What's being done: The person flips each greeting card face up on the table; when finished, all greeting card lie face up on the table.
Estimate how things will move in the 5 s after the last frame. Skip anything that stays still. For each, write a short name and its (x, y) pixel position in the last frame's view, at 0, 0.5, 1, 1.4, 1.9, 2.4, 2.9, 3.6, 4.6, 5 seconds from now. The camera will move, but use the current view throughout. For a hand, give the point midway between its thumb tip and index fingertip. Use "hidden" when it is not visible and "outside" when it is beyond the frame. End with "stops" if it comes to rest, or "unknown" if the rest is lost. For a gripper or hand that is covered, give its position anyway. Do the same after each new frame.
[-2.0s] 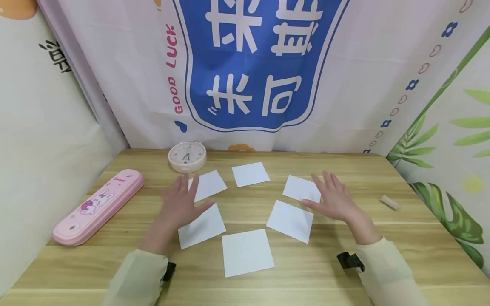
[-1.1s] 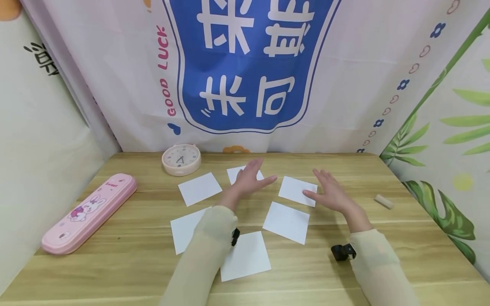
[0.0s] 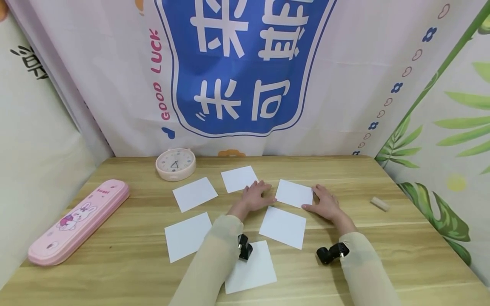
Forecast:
right hand: (301, 195) (300, 195) (299, 194) (300, 195) (301, 194) (301, 194) (302, 190) (302, 188) (304, 182) (304, 181)

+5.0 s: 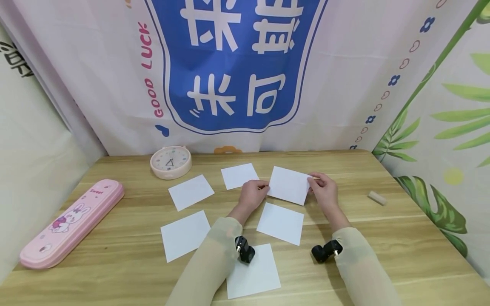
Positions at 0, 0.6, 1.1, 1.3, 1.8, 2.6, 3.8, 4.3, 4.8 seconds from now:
white greeting card with plum blossoms: (289, 185) (287, 182) (285, 182) (286, 183) (284, 186) (284, 192) (288, 181) (289, 181) (291, 174)
left hand: (263, 185) (264, 180) (263, 178) (263, 179) (261, 181) (263, 194) (270, 185) (271, 189) (274, 186)
right hand: (301, 177) (299, 175) (295, 179) (294, 180) (294, 183) (295, 193) (297, 185) (296, 185) (300, 179)

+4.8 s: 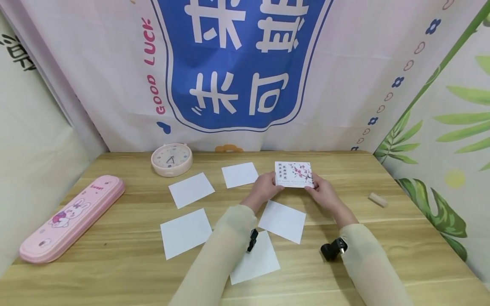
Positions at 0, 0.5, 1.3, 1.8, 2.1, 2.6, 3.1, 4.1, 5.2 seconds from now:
left hand: (275, 186) (274, 183) (275, 184) (275, 187) (276, 185) (251, 171) (209, 162) (210, 177) (210, 182)
right hand: (301, 179) (301, 180) (302, 184) (306, 180) (303, 176) (279, 168) (252, 161) (245, 176) (241, 179)

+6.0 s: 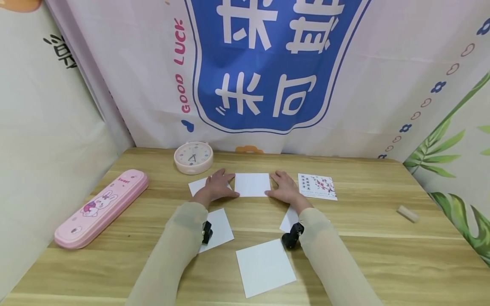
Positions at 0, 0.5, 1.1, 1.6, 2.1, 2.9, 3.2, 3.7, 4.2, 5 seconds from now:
white greeting card with red lettering: (253, 184) (253, 187) (252, 186) (252, 186) (256, 186) (256, 185) (257, 186) (258, 186) (260, 182) (263, 171)
left hand: (231, 183) (230, 185) (230, 184) (230, 179) (232, 176) (236, 177) (237, 183) (233, 189) (237, 180) (242, 175)
right hand: (261, 182) (260, 184) (259, 182) (261, 179) (266, 174) (268, 176) (269, 181) (270, 185) (269, 182) (269, 177)

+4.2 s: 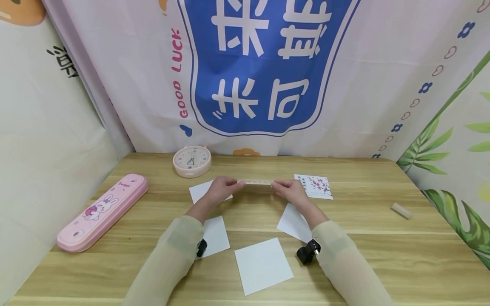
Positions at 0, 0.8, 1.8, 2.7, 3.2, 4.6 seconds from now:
white greeting card with red lettering: (256, 183) (260, 172) (261, 177) (260, 184) stops

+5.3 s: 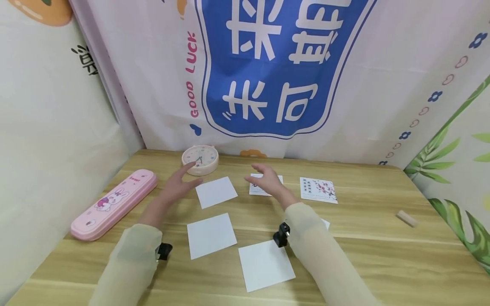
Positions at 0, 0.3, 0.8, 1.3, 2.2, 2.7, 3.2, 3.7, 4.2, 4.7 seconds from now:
left hand: (192, 170) (189, 180) (194, 193) unknown
right hand: (242, 171) (230, 174) (226, 188) (226, 191) (226, 191) (227, 189) (227, 188) (228, 181) (227, 175) (225, 176)

